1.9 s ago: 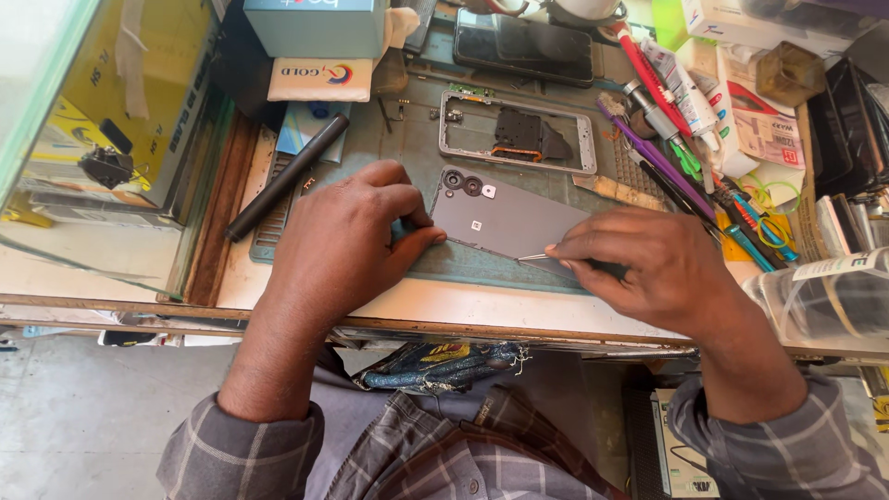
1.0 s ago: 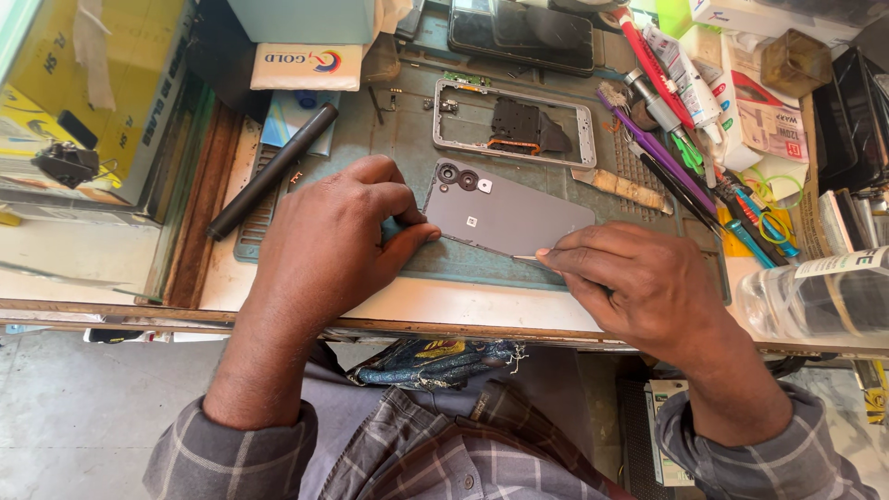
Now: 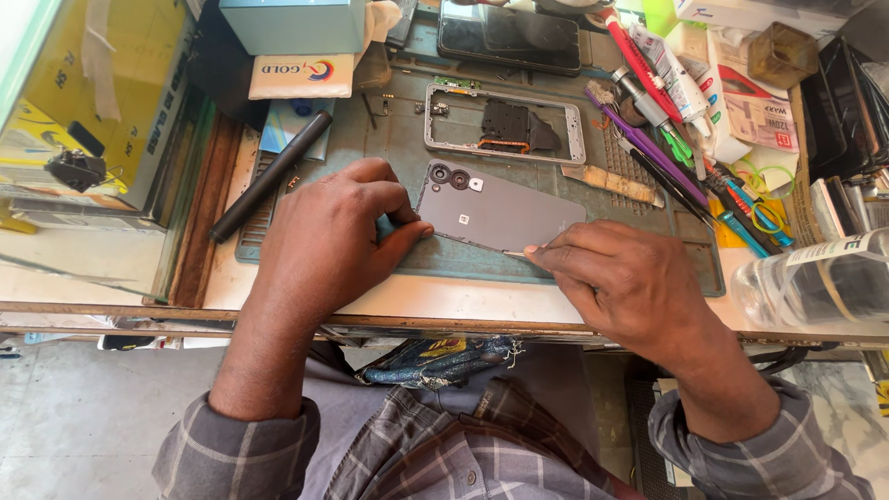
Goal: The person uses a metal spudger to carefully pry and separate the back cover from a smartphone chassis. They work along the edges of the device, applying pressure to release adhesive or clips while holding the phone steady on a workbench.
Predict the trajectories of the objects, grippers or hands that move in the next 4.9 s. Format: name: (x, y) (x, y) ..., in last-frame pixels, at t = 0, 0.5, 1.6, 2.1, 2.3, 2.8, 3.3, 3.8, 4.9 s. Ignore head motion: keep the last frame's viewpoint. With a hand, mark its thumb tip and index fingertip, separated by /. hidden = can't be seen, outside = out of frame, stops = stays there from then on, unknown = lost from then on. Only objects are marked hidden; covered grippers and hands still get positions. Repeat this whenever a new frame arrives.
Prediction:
thin metal spudger: (538, 256) (531, 252) (487, 291) (545, 244) (546, 256) (538, 255) (538, 254) (535, 255) (592, 243)
left hand: (426, 230)/(398, 228) (425, 231)/(396, 230) (441, 306)/(444, 292) (440, 363)/(418, 316) (453, 280)/(429, 259) (427, 239)/(424, 232) stops
right hand: (554, 270)/(534, 252) (545, 264)/(525, 248) (494, 301)/(491, 290) (552, 260)/(547, 242) (558, 266)/(548, 249) (559, 272)/(537, 254) (548, 266)/(535, 249) (546, 271)/(528, 252) (557, 253)/(561, 226)

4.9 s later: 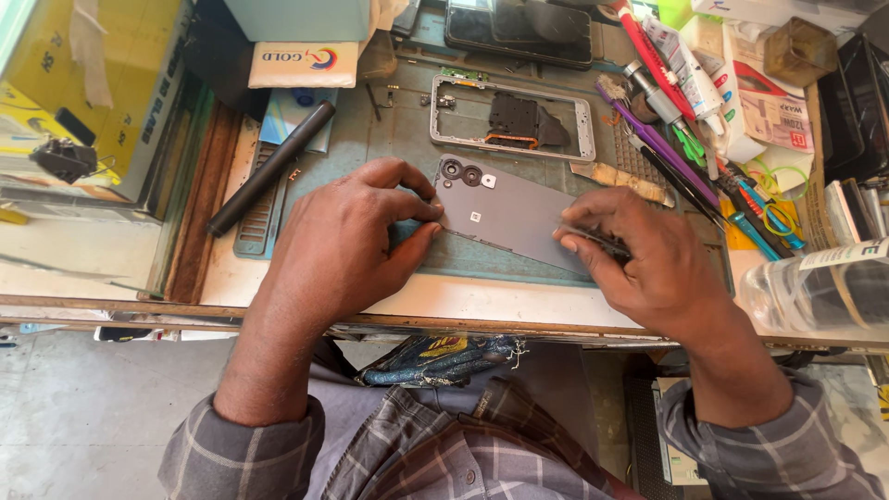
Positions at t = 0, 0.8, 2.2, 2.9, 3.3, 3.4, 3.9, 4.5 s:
thin metal spudger: (600, 240) (647, 235) (600, 267) (598, 273) (591, 281) (590, 280) (586, 278) (601, 266)
right hand: (564, 250)/(569, 222) (578, 242)/(544, 223) (544, 267)/(553, 256) (541, 270)/(552, 260) (535, 271)/(543, 260) (534, 269)/(540, 260) (531, 268)/(537, 258) (540, 269)/(547, 258)

